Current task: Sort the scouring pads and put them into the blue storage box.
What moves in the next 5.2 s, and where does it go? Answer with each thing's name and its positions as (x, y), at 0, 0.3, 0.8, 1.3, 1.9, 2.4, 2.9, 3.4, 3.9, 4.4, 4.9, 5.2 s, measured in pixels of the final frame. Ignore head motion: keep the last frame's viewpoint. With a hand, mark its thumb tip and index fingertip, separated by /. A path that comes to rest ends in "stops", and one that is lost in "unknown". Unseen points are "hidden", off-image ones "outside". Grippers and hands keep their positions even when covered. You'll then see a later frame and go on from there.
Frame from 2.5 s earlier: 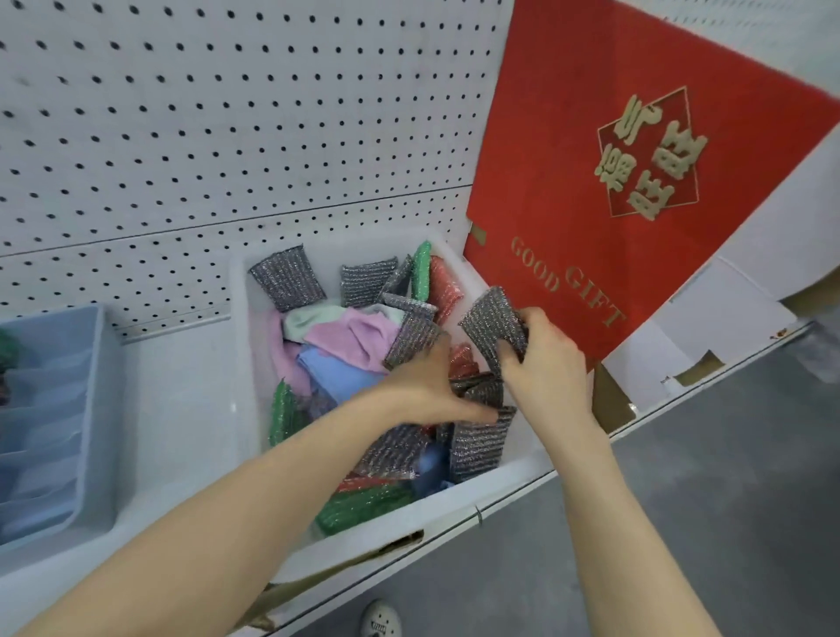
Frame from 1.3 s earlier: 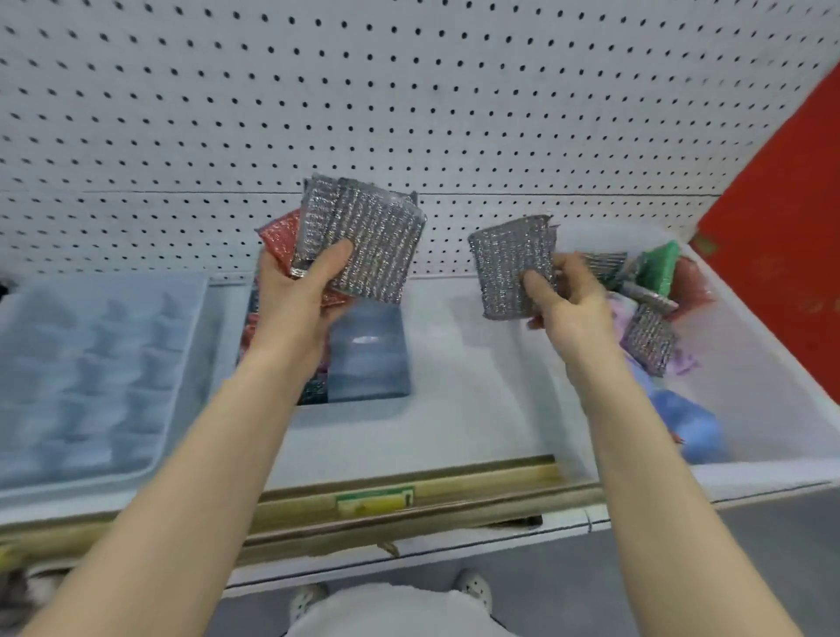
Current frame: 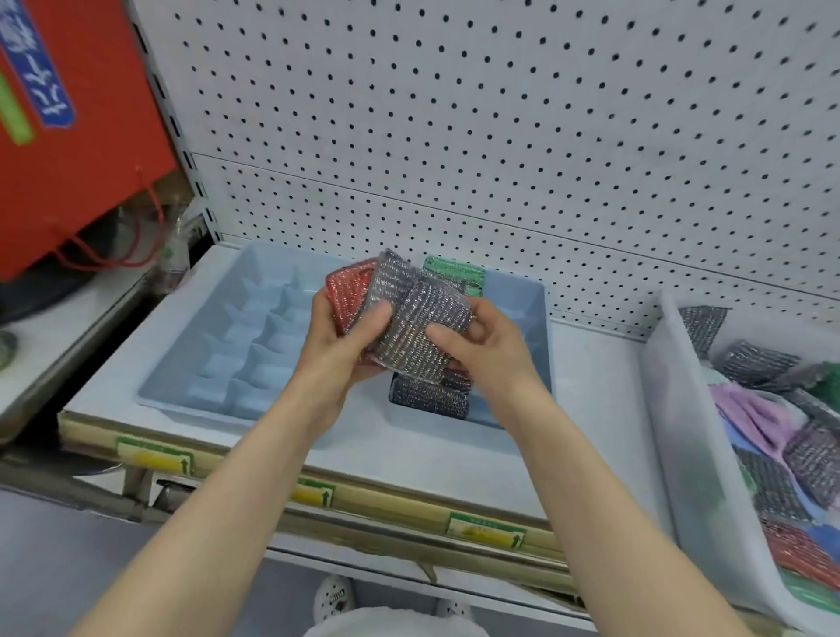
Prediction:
gray scouring pad: (425, 330) (454, 338) (431, 358) (410, 389) (394, 389) (399, 393) (402, 393) (410, 392) (426, 406) stops
gray scouring pad: (392, 289) (367, 284) (357, 286) (354, 291) (376, 295) (362, 298) (372, 289) (384, 288) (463, 319) (526, 265) (495, 291) (496, 288)
gray scouring pad: (382, 276) (362, 329) (356, 334) (354, 337) (374, 340) (361, 344) (370, 334) (383, 330) (452, 350) (444, 252) (448, 250) (489, 254)
red scouring pad: (352, 292) (308, 292) (296, 294) (294, 299) (316, 298) (302, 303) (312, 292) (324, 290) (414, 306) (403, 254) (405, 256) (446, 260)
red scouring pad: (336, 293) (292, 290) (281, 293) (279, 298) (301, 297) (287, 302) (297, 293) (311, 290) (398, 301) (386, 256) (389, 260) (430, 262)
left hand: (394, 316)/(364, 289) (348, 299)/(321, 286) (336, 298)/(308, 285) (334, 304)/(305, 289) (356, 306)/(326, 288) (341, 307)/(311, 292) (352, 300)/(323, 284) (363, 299)/(337, 283) (436, 322)/(425, 296) (420, 278)/(403, 258) (422, 284)/(403, 262) (466, 287)/(440, 262)
right hand: (428, 328)/(442, 300) (468, 343)/(486, 319) (449, 346)/(444, 333) (426, 397)/(424, 393) (403, 404)/(396, 402) (416, 397)/(407, 383) (420, 401)/(417, 391) (412, 404)/(401, 369) (468, 321)/(489, 313) (543, 270)/(543, 257) (516, 306)/(516, 286) (479, 273)/(480, 251)

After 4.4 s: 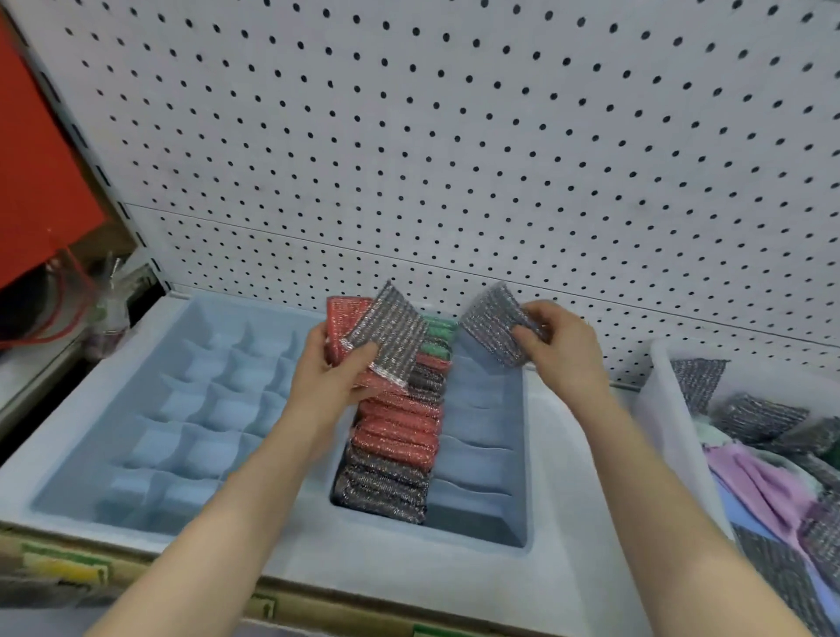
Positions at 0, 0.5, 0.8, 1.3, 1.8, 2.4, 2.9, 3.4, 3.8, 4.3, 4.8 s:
gray scouring pad: (497, 323) (469, 342) (468, 342) (466, 341) hidden hidden hidden hidden hidden hidden hidden
gray scouring pad: (387, 334) (390, 339) (431, 350) (510, 327) (474, 341) (463, 345) (468, 338) (473, 331) stops
red scouring pad: (350, 323) (354, 326) (398, 332) (411, 357) (399, 352) (403, 358) (444, 351) (468, 350) stops
red scouring pad: (335, 323) (338, 328) (383, 331) (373, 338) (358, 333) (364, 336) (398, 340) (383, 347) (383, 348) (505, 329) (463, 371)
left hand: (374, 347)/(356, 322) (376, 353)/(357, 325) (423, 361)/(398, 326) (407, 369)/(387, 338) (391, 360)/(370, 331) (398, 364)/(376, 332) (400, 348)/(402, 340) (370, 353)/(374, 347) (371, 354)/(375, 347) (438, 400)/(440, 353) (434, 406)/(430, 364)
right hand: (517, 328)/(517, 313) (493, 358)/(492, 336) (440, 341)/(444, 311) (523, 326)/(527, 313) (491, 348)/(493, 332) (497, 359)/(475, 335) (462, 357)/(470, 336) (508, 352)/(481, 331) (477, 357)/(473, 339) (529, 336)/(530, 314) (501, 389)/(483, 369)

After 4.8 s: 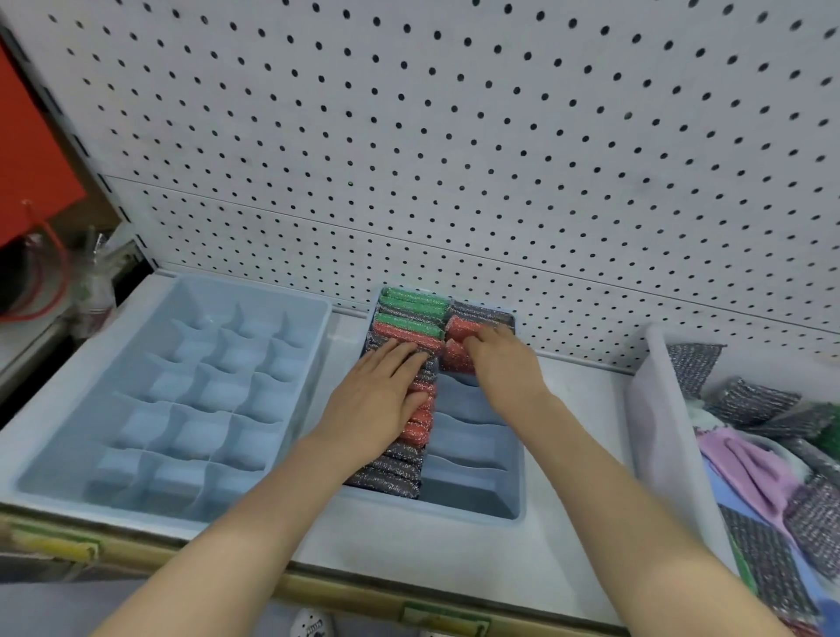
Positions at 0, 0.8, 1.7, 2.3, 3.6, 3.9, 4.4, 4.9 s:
red scouring pad: hidden outside outside outside outside outside outside (731, 355)
green scouring pad: outside outside outside outside outside outside outside (673, 325)
gray scouring pad: hidden (813, 424) (813, 424) (826, 436) outside outside outside (692, 417)
gray scouring pad: (753, 402) (753, 402) (753, 402) hidden hidden hidden hidden (635, 410)
gray scouring pad: (694, 366) (694, 366) (781, 374) hidden outside outside (764, 387) (646, 345)
left hand: (427, 389)/(424, 346) (547, 420)/(566, 381) (764, 374)/(762, 356) (824, 463)/(830, 403) outside outside outside (713, 373)/(667, 314)
right hand: (496, 371)/(477, 351) (748, 478)/(746, 438) outside outside outside outside outside outside

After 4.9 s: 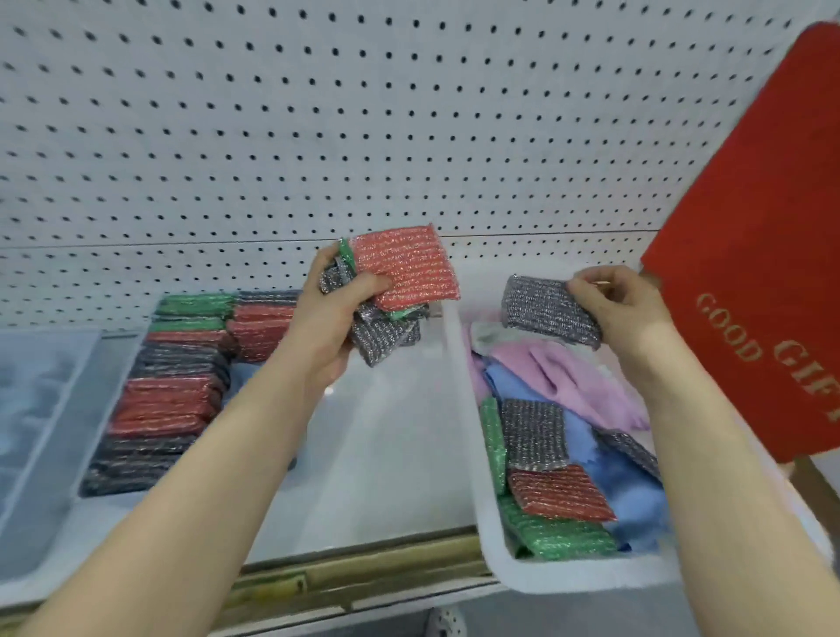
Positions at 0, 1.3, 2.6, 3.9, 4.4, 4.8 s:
gray scouring pad: (551, 310) (220, 348) hidden hidden hidden hidden
red scouring pad: (406, 267) (78, 354) (232, 350) (246, 338) stops
green scouring pad: (349, 253) outside (78, 356) (230, 371) (231, 363) (233, 357)
gray scouring pad: (390, 328) (61, 422) (78, 410) (48, 400) (123, 395) (235, 365)
gray scouring pad: (378, 340) (54, 437) (71, 429) (47, 446) (91, 451) (61, 413)
gray scouring pad: (336, 277) outside outside outside outside (39, 454)
left hand: (390, 286)/(358, 247) (91, 376)/(84, 333) (57, 357)/(42, 351) (30, 387)/(14, 373) (88, 371)/(101, 360) (57, 396)/(35, 370)
right hand: (568, 282)/(571, 280) (183, 304)/(188, 286) (297, 361)/(274, 351) (283, 363)/(254, 350) (145, 413)/(147, 360) (260, 356)/(255, 340)

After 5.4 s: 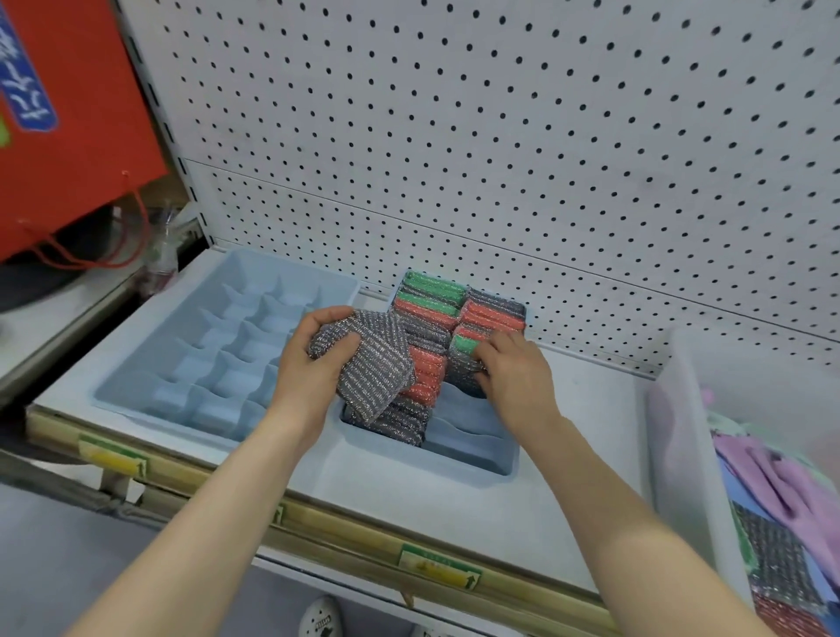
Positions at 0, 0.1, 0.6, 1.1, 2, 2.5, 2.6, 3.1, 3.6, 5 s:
gray scouring pad: (373, 357) (375, 361) (500, 330) (465, 370) hidden hidden hidden (460, 376) stops
gray scouring pad: (358, 390) (362, 394) (379, 364) (366, 356) (476, 380) (460, 390) (461, 390) (468, 399) stops
green scouring pad: hidden hidden hidden hidden hidden hidden hidden (730, 531) (739, 565) (831, 439)
left hand: (357, 337)/(355, 311) (363, 338)/(360, 311) (379, 337)/(370, 333) (360, 338)/(355, 324) (417, 412)/(426, 376) (415, 405)/(422, 371) (413, 405)/(421, 372) (585, 449)/(608, 422) (776, 551)/(759, 508) outside
right hand: (491, 389)/(487, 369) (482, 386)/(484, 369) (520, 331)/(519, 310) (510, 404)/(489, 382) (502, 387)/(493, 368) (493, 426)/(482, 393) (484, 410)/(483, 378) outside/(836, 509) outside outside

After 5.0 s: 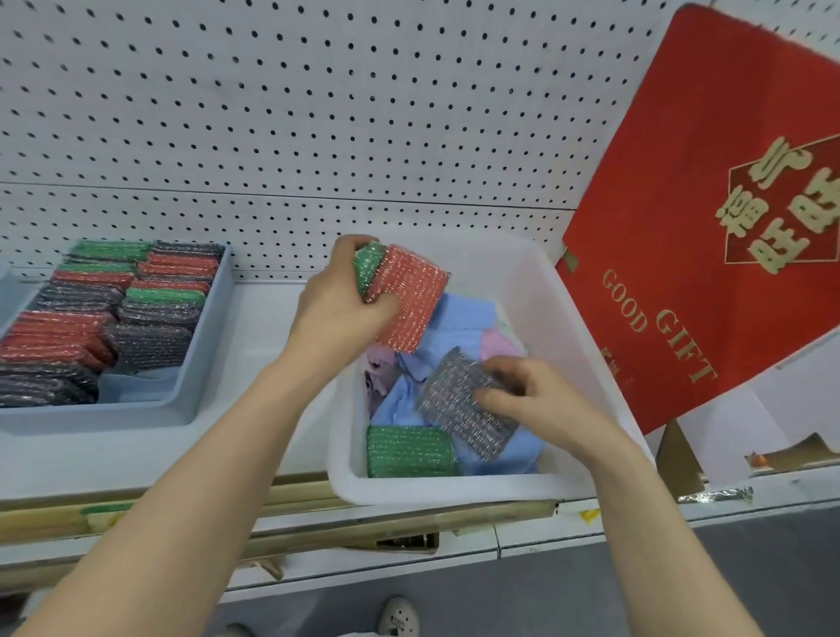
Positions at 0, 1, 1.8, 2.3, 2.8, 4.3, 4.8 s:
gray scouring pad: (466, 403) (497, 338) (296, 231) (44, 249) (43, 300) (19, 328) (19, 328)
gray scouring pad: hidden hidden (259, 258) (7, 232) (3, 246) (9, 243) (82, 265)
red scouring pad: (407, 297) (438, 357) (189, 286) outside outside outside outside
green scouring pad: (369, 265) hidden (131, 270) outside outside outside outside
green scouring pad: (411, 450) (479, 369) (278, 243) (61, 264) (62, 301) (113, 365) (65, 354)
left hand: (389, 294)/(376, 243) (451, 382)/(436, 298) (203, 281)/(156, 247) outside outside outside outside
right hand: (473, 396)/(468, 387) (487, 342)/(505, 330) (336, 241)/(343, 229) (100, 245)/(155, 241) (127, 300)/(137, 293) (185, 395)/(168, 376) (47, 279)/(82, 243)

